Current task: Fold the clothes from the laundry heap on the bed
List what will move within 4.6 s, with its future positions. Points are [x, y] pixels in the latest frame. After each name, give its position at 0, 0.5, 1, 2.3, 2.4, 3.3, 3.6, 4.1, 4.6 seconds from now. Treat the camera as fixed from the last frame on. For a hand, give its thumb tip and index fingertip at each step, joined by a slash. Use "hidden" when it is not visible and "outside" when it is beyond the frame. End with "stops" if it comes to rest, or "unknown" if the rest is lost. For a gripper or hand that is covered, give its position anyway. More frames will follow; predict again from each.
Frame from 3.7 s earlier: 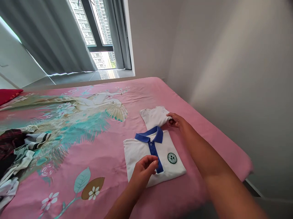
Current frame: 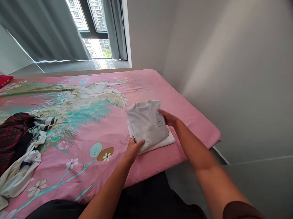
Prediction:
white T-shirt with bear print: [146, 123] [147, 129] [148, 131] [173, 124] [173, 124] [174, 121] [171, 124] [170, 123] [177, 127]
white polo shirt with blue collar: [163, 142] [163, 142] [157, 147] [172, 142] [172, 142] [172, 142] [175, 142] [174, 140] [183, 145]
left hand: [146, 140]/[141, 134] [145, 139]/[141, 137] [142, 146]/[135, 142] [156, 129]/[153, 130] [160, 134]/[159, 138] [166, 147]/[164, 136] [160, 138]/[157, 135] [164, 129]/[163, 130] [171, 135]/[164, 131]
right hand: [158, 111]/[154, 117] [158, 127]/[158, 126] [162, 130]/[167, 128] [184, 142]/[182, 145] [188, 133]/[185, 134] [154, 119]/[153, 117] [190, 120]/[190, 122] [186, 126]/[181, 124] [197, 125]/[199, 123]

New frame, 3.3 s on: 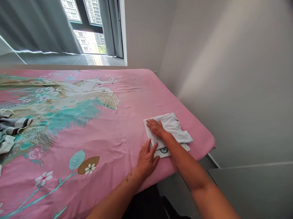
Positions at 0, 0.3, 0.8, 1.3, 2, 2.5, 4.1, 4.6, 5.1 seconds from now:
white T-shirt with bear print: [169, 128] [166, 130] [165, 128] [172, 132] [168, 134] stops
white polo shirt with blue collar: [164, 150] [169, 149] [168, 147] [177, 153] [177, 160] stops
left hand: [159, 157]/[158, 144] [153, 146]/[150, 142] [158, 136]/[157, 137] [165, 143]/[158, 138] [122, 191]/[122, 187] outside outside [29, 216]/[26, 211] unknown
right hand: [147, 124]/[147, 121] [186, 126]/[185, 128] [182, 133]/[176, 130] [193, 132]/[195, 129] [158, 140]/[160, 129] [113, 175]/[116, 159] outside/[127, 199] outside/[137, 210] [132, 189]/[149, 134]

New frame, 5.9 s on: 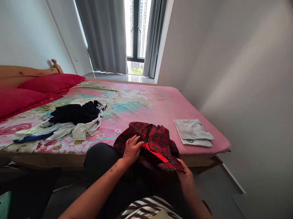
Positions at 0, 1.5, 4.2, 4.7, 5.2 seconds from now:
red plaid skirt: [150, 147] [139, 154] [144, 159] [150, 167] [143, 174]
left hand: [139, 148]/[144, 144] [143, 151]/[149, 149] [156, 186]/[141, 186] [139, 191]/[124, 195] [144, 160]/[148, 147]
right hand: [176, 165]/[173, 158] [149, 140]/[146, 141] [160, 164]/[158, 165] [160, 151]/[160, 153] [159, 163]/[160, 164]

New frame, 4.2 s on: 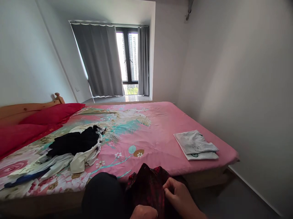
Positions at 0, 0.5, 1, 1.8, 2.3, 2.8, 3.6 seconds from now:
red plaid skirt: [147, 187] [152, 199] [147, 211] [146, 211] [146, 215] [147, 216] outside
left hand: outside outside [149, 188]/[151, 171] [151, 178]/[149, 180] [155, 183]/[158, 182] [151, 185]/[159, 188] [149, 196]/[158, 199]
right hand: [167, 190]/[165, 193] [165, 175]/[166, 177] [166, 190]/[166, 191] [163, 181]/[163, 180] [161, 182]/[164, 185] [161, 186]/[162, 188] [163, 195]/[161, 196]

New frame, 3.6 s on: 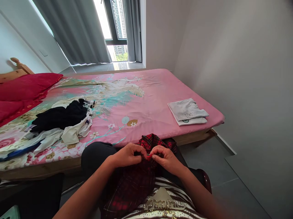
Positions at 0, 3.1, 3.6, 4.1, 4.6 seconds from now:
red plaid skirt: [137, 175] hidden hidden [148, 151] [141, 170]

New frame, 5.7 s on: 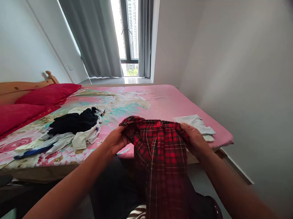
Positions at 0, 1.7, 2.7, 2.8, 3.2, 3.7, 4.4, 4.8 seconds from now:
red plaid skirt: [161, 158] [144, 152] [164, 157] [164, 157] [145, 157] [145, 162] [144, 140] [146, 144]
left hand: [130, 125]/[134, 122] [153, 123]/[156, 127] [185, 197]/[182, 195] [185, 198]/[181, 196] [165, 174]/[164, 182] [133, 144]/[137, 147] [130, 137]/[135, 132] unknown
right hand: [181, 125]/[177, 129] [149, 135]/[145, 134] unknown

